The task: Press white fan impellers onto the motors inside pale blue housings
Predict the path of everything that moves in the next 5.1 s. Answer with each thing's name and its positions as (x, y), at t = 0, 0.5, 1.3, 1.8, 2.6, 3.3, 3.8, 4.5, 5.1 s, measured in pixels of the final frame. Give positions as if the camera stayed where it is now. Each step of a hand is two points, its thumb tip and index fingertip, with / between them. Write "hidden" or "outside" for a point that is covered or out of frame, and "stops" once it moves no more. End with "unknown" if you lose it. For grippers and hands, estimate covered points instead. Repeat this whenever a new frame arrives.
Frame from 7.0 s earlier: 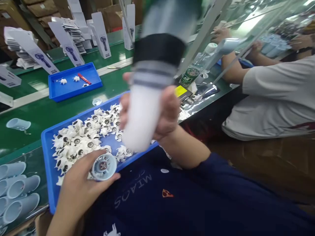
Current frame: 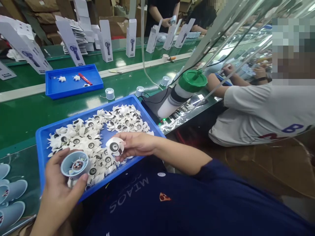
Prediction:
white dispenser bottle with green cap: (180, 94) (180, 94) (180, 94) (180, 94) (207, 80) (161, 80) (187, 92) (178, 96) (178, 96)
pale blue fan housing: (75, 165) (111, 161) (65, 95) (98, 102) stops
pale blue fan housing: hidden hidden hidden hidden (100, 161) (130, 168) (70, 158) (43, 170) (61, 170)
white fan impeller: (115, 147) (109, 160) (73, 100) (79, 105) (79, 105) (79, 105) (79, 105) hidden hidden
left hand: (87, 170)/(68, 149) (113, 165)/(108, 146) (84, 102)/(78, 97) outside (100, 164)/(98, 144) (143, 166)/(130, 161) (86, 151)/(72, 143) (69, 155)/(50, 153) unknown
right hand: (114, 145)/(109, 142) (110, 161)/(105, 157) (159, 142)/(156, 145) (186, 116)/(198, 105) (207, 93)/(175, 87) (174, 137)/(126, 123) (180, 98)/(170, 96) (100, 153)/(92, 149) (105, 150)/(102, 151)

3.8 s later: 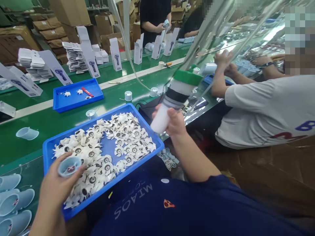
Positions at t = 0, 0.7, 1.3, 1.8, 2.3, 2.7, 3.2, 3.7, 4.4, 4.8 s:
white dispenser bottle with green cap: (174, 100) (166, 104) (166, 104) (166, 104) (166, 104) (166, 104) (166, 104) (165, 106) (124, 92) (115, 108)
pale blue fan housing: (70, 167) (41, 180) (58, 180) (72, 180) (93, 171) (74, 111) (93, 113) stops
pale blue fan housing: (27, 134) (27, 134) (27, 134) (27, 134) (27, 134) (27, 134) (54, 120) (37, 125) (118, 174) (118, 177)
white fan impeller: hidden hidden hidden (97, 156) (95, 168) (70, 112) (84, 112) (84, 112) hidden hidden
left hand: (86, 160)/(74, 153) (70, 164)/(54, 162) unknown
right hand: (167, 106)/(161, 103) (101, 161)/(93, 157) (105, 158)/(103, 159) (101, 157)/(93, 152) (94, 171)/(91, 168) (118, 166)/(114, 162) (165, 138)/(159, 137) (160, 114)/(161, 99) (114, 98)/(103, 113) (103, 131)/(99, 128)

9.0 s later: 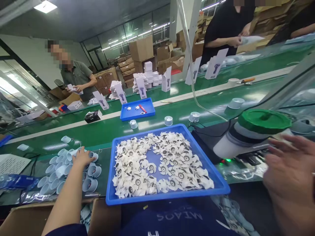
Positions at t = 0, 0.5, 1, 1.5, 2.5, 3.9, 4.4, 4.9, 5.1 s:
white dispenser bottle with green cap: (246, 136) (276, 137) (190, 131) (186, 127) (249, 132) stops
pale blue fan housing: (92, 157) (115, 159) (163, 192) (163, 189) (118, 166) (144, 171) (155, 171) (143, 160) (139, 140)
white fan impeller: hidden hidden hidden hidden hidden (159, 168) (157, 171) (144, 159) (138, 138)
left hand: (95, 151)/(90, 148) (123, 164)/(116, 147) (179, 194)/(166, 182) (174, 195)/(167, 176) (125, 164)/(114, 156) (146, 177)/(142, 159) (153, 177)/(154, 160) (143, 165)/(136, 150) (140, 140)/(134, 128)
right hand: (251, 151)/(276, 134) (253, 148)/(258, 134) (187, 154)/(161, 146) (187, 145)/(166, 136) (153, 165)/(151, 164) (157, 166)/(151, 162) (151, 175)/(148, 170) (174, 176)/(175, 175) (184, 182)/(181, 179)

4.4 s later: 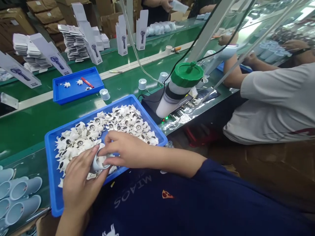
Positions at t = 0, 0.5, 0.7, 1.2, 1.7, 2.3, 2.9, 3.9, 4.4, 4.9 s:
white dispenser bottle with green cap: (177, 90) (177, 90) (177, 90) (177, 90) (174, 92) (183, 61) (115, 91) (175, 99) stops
pale blue fan housing: (100, 159) (88, 150) (79, 127) (83, 109) stops
pale blue fan housing: hidden hidden hidden hidden outside (106, 164) (117, 170) (61, 169) (28, 195) (81, 164)
white fan impeller: (101, 159) (88, 149) (77, 125) (82, 108) (82, 108) (82, 108) hidden hidden hidden hidden
left hand: (106, 162)/(100, 146) (94, 154)/(81, 140) (85, 127)/(72, 112) (59, 118)/(51, 116) outside (110, 167)/(99, 148) (130, 166)/(119, 154) (77, 162)/(58, 157) (42, 183)/(24, 177) (88, 167)/(75, 153)
right hand: (103, 162)/(99, 157) (125, 153)/(126, 150) (135, 153)/(133, 151) (165, 146)/(159, 146) (171, 105)/(175, 98) (178, 86)/(151, 89) (98, 141)/(99, 116) (157, 125)/(186, 113) (88, 146)/(87, 149) (92, 144)/(87, 145)

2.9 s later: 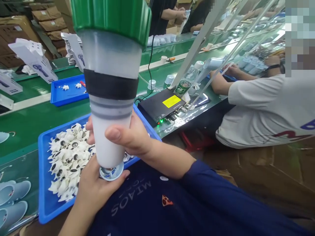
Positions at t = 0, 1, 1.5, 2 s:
white dispenser bottle with green cap: (111, 85) (167, 100) stops
pale blue fan housing: (112, 170) (53, 170) (16, 194) (74, 165)
left hand: (124, 166)/(114, 154) (71, 162)/(51, 157) (33, 182)/(13, 176) (81, 167)/(69, 154)
right hand: (94, 126)/(96, 113) (151, 125)/(176, 113) (83, 148)/(82, 151) (87, 144)/(83, 145)

